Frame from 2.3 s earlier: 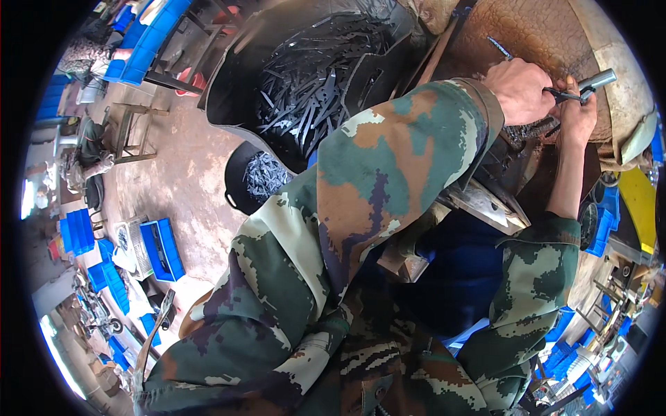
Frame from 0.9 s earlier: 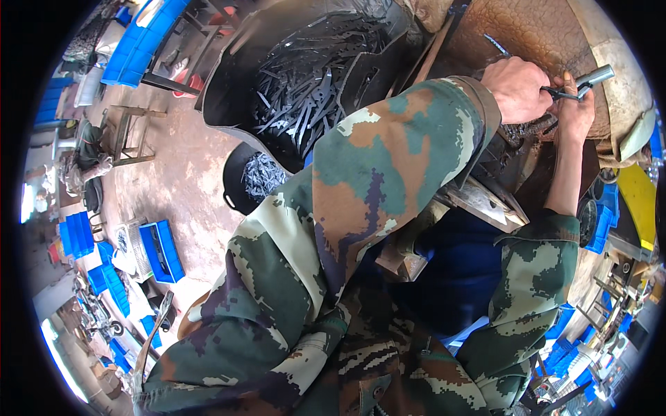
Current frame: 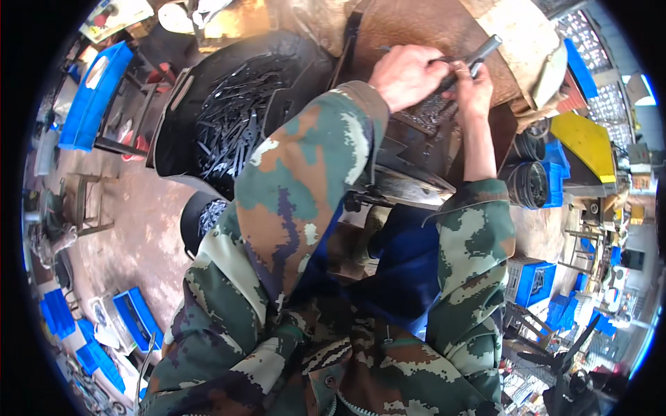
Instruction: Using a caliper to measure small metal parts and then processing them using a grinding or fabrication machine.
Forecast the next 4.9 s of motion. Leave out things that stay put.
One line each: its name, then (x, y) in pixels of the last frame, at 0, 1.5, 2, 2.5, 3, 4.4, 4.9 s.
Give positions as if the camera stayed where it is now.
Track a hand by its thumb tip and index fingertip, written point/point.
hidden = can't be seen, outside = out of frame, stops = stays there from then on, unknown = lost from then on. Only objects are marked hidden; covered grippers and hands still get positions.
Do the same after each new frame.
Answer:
metal lever handle of the grinding jig: (482, 54) (424, 204) (424, 204) (424, 204) (424, 204) (482, 54) (487, 46)
curved flat metal blade blank: hidden (449, 95) (454, 115) (471, 116) (481, 132) hidden hidden
curved flat metal blade blank: (441, 60) (437, 84) (421, 98) (408, 109) hidden (404, 57) (412, 56)
small bunch of dark metal blade blanks: (475, 70) (473, 114) (482, 118) (482, 140) (487, 138) (479, 71) hidden
left hand: (442, 66)/(435, 69) (433, 96)/(431, 104) (395, 81)/(392, 82) (391, 103)/(398, 103) (394, 81)/(392, 78) (412, 71)/(405, 66) (405, 43)/(405, 40)
right hand: (454, 60)/(457, 64) (458, 104)/(454, 103) (469, 107)/(461, 108) (491, 111)/(480, 113) (467, 125)/(462, 131) (459, 57)/(461, 59) (456, 49)/(464, 52)

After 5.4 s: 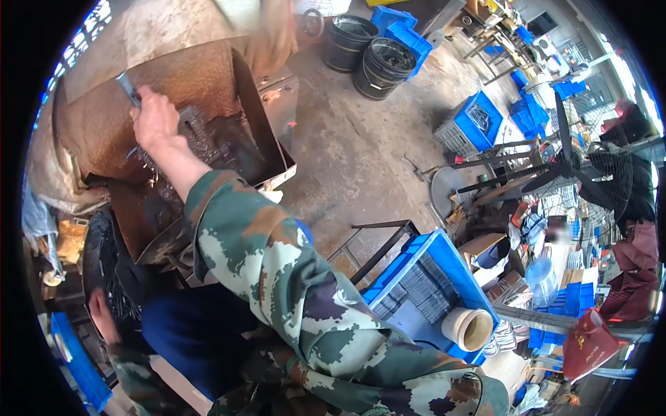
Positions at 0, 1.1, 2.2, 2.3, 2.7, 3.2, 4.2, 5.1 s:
pair of flat metal blade blanks: hidden hidden (120, 323) (120, 319) (108, 304) (108, 297) (91, 206) (124, 156)
left hand: (99, 294)/(98, 289) (142, 319)/(138, 317) (115, 323)/(116, 322) (114, 319)/(115, 316) (113, 309)/(118, 306) (112, 303)/(118, 289) (93, 214)/(105, 198) (127, 157)/(137, 155)
right hand: (135, 112)/(143, 98) (145, 91)/(150, 77) (145, 95)/(152, 85) (145, 97)/(152, 87) (144, 97)/(153, 86) (143, 98)/(151, 89) (142, 103)/(149, 97) (140, 105)/(147, 94)

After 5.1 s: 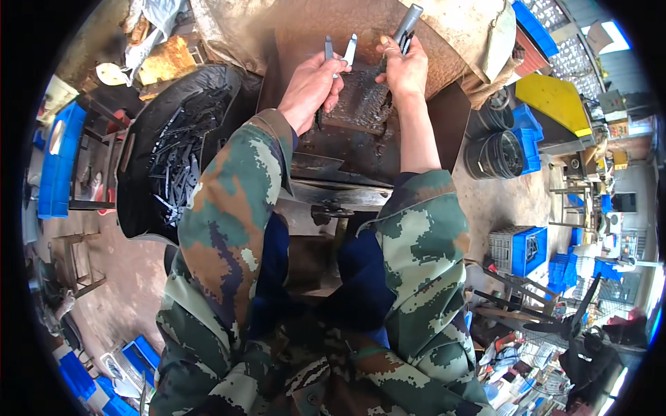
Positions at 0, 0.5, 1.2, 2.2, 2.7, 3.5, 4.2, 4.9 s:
metal lever handle of the grinding jig: (407, 25) (411, 26) (412, 28) (364, 221) stops
curved flat metal blade blank: hidden hidden hidden hidden hidden (392, 119) (419, 130) (403, 130)
small bunch of dark metal blade blanks: (405, 45) (410, 46) (412, 46) (413, 91) (412, 116) (428, 124) (435, 153) (435, 145)
pair of flat metal blade blanks: (337, 58) (343, 57) (335, 43) (344, 94) (353, 90) (335, 90) (346, 109) (339, 110)
left hand: (342, 63)/(348, 71) (348, 62)/(353, 70) (349, 50)/(345, 53) (338, 107)/(332, 98) (337, 95)/(334, 90) (326, 95)/(327, 101) (333, 118)/(342, 115) (334, 115)/(343, 113)
right hand: (383, 39)/(390, 36) (387, 41)/(395, 37) (389, 40)/(396, 39) (371, 208)/(353, 192) (392, 117)/(387, 116) (408, 113)/(403, 113) (440, 121)/(431, 124) (422, 129)/(414, 120)

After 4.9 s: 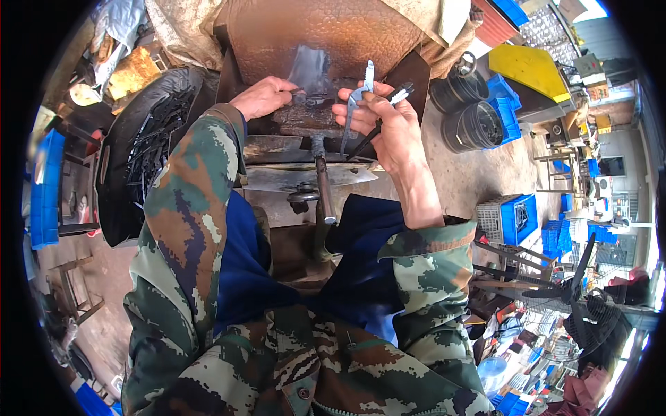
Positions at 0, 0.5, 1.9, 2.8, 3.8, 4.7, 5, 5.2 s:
metal lever handle of the grinding jig: (325, 189) (325, 189) (343, 13) outside outside outside stops
curved flat metal blade blank: (355, 98) (393, 100) hidden hidden hidden hidden hidden hidden
small bunch of dark metal blade blanks: (389, 108) (387, 126) (345, 31) hidden hidden hidden hidden hidden
pair of flat metal blade blanks: (297, 93) hidden (258, 48) (265, 52) (272, 55) stops
left hand: (291, 98)/(302, 96) (283, 77)/(280, 82) (255, 53)/(259, 54) (266, 58)/(272, 55) (274, 59)/(276, 65) (270, 58)/(274, 59) stops
right hand: (374, 93)/(365, 87) (378, 95)/(373, 101) (328, 27)/(333, 28) (328, 20)/(335, 18) (327, 20)/(337, 16) (319, 23)/(334, 15) (320, 22)/(335, 14) unknown

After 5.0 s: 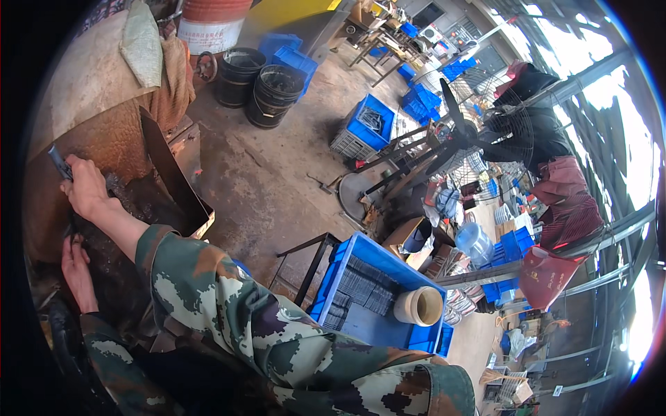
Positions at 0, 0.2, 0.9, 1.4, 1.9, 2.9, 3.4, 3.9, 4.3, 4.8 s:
metal lever handle of the grinding jig: (60, 163) (60, 163) (61, 163) (62, 161) (61, 161) (61, 161) (63, 160) (61, 160) (65, 155) (80, 187)

